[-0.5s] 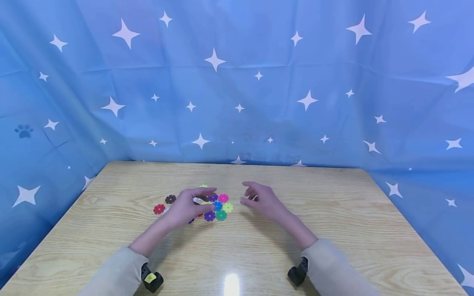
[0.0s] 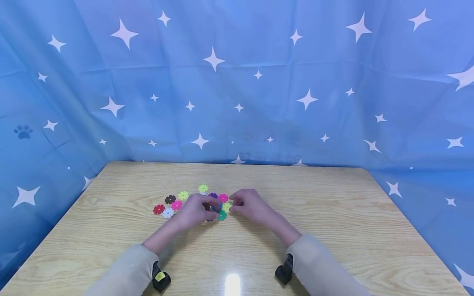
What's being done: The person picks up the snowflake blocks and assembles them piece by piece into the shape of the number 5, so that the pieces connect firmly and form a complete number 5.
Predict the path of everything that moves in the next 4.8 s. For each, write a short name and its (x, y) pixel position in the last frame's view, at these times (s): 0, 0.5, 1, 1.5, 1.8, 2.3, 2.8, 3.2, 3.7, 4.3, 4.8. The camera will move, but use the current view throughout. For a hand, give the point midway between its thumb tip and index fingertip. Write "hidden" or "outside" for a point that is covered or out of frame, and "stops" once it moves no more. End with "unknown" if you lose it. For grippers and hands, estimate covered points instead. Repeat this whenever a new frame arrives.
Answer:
yellow snowflake block: (227, 207) (227, 207) (233, 207) (239, 208) (242, 208) (241, 208) (238, 209) (238, 211) (241, 210) stops
green snowflake block: (221, 215) (222, 215) (222, 215) (221, 215) (220, 214) (221, 212) (228, 210) (231, 210) (233, 209) stops
left hand: (227, 211) (228, 213) (229, 216) (229, 215) (227, 216) (227, 212) (233, 210) (234, 211) (237, 210) (240, 213) (241, 211)
right hand: (235, 205) (234, 208) (239, 208) (245, 208) (249, 207) (249, 206) (245, 206) (245, 208) (247, 207) stops

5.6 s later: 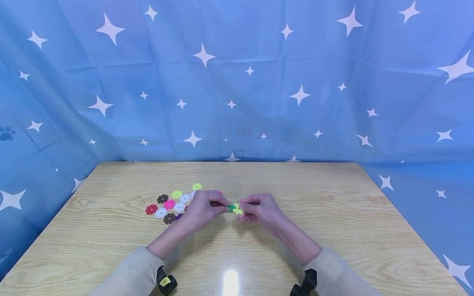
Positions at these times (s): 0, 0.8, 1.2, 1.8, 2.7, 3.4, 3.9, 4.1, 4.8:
green snowflake block: (231, 208) (232, 204) (232, 203) (232, 204) (234, 203) (237, 199) (236, 201) stops
purple snowflake block: hidden hidden hidden (203, 214) (202, 214) (206, 217) (219, 203) (222, 201) (225, 203)
left hand: (236, 209) (236, 205) (230, 206) (209, 213) (211, 217) (215, 214) (225, 200) (227, 199) (231, 201)

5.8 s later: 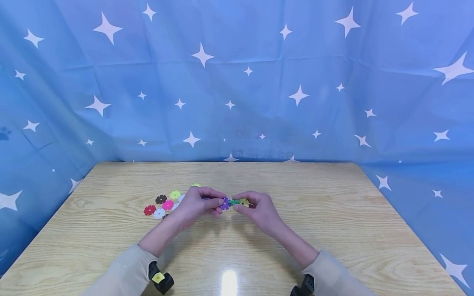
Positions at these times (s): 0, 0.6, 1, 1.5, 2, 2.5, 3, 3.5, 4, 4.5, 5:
blue snowflake block: hidden hidden hidden (210, 202) (210, 202) (209, 204) (211, 209) (218, 206) (220, 203) stops
left hand: (230, 200) (229, 205) (220, 200) (215, 200) (217, 202) (216, 205) (218, 208) (223, 205) stops

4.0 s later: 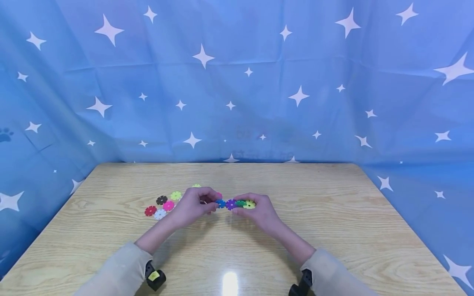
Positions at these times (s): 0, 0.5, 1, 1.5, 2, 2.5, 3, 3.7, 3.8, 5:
purple snowflake block: (231, 204) (232, 204) (232, 204) (232, 204) (231, 203) (233, 203) (235, 208) (238, 214) stops
blue snowflake block: (221, 204) (223, 204) (224, 205) (224, 205) (222, 203) (226, 206) (226, 209) (229, 208) stops
left hand: (225, 204) (227, 206) (227, 206) (227, 206) (226, 204) (228, 207) (230, 209) (208, 205) (206, 204) (210, 208)

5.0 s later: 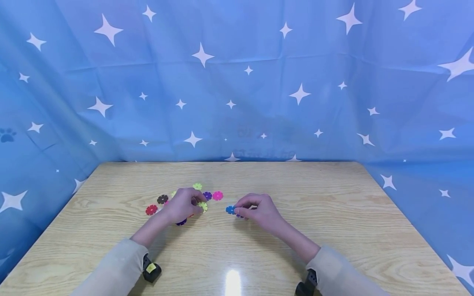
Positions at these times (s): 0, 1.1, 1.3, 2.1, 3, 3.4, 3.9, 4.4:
yellow snowflake block: hidden hidden hidden hidden hidden (245, 230) (241, 242) (244, 241)
green snowflake block: hidden hidden hidden hidden hidden (239, 224) (236, 234) (239, 233)
purple snowflake block: (239, 215) (237, 216) (237, 216) (236, 217) (233, 214) (232, 217) (232, 225) (234, 224)
yellow snowflake block: (203, 206) (217, 211) (218, 210) (219, 212) (218, 206) (219, 206) (222, 209) (225, 208)
left hand: (210, 207) (223, 207) (224, 206) (225, 209) (222, 203) (223, 203) (225, 205) (214, 202)
right hand: (240, 210) (238, 210) (238, 210) (237, 212) (234, 208) stops

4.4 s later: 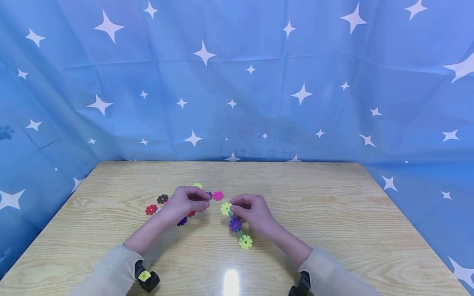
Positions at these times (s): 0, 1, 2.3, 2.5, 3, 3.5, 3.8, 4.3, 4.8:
yellow snowflake block: (245, 242) (244, 241) (243, 241) (243, 243) (240, 243) (239, 243) (240, 244) (237, 247) (238, 247)
red snowflake block: (191, 213) (191, 211) (205, 210) (210, 210) (221, 207) (222, 207) (225, 206) stops
left hand: (215, 202) (198, 211) (209, 210) (213, 211) (223, 209) (226, 210) (229, 209) stops

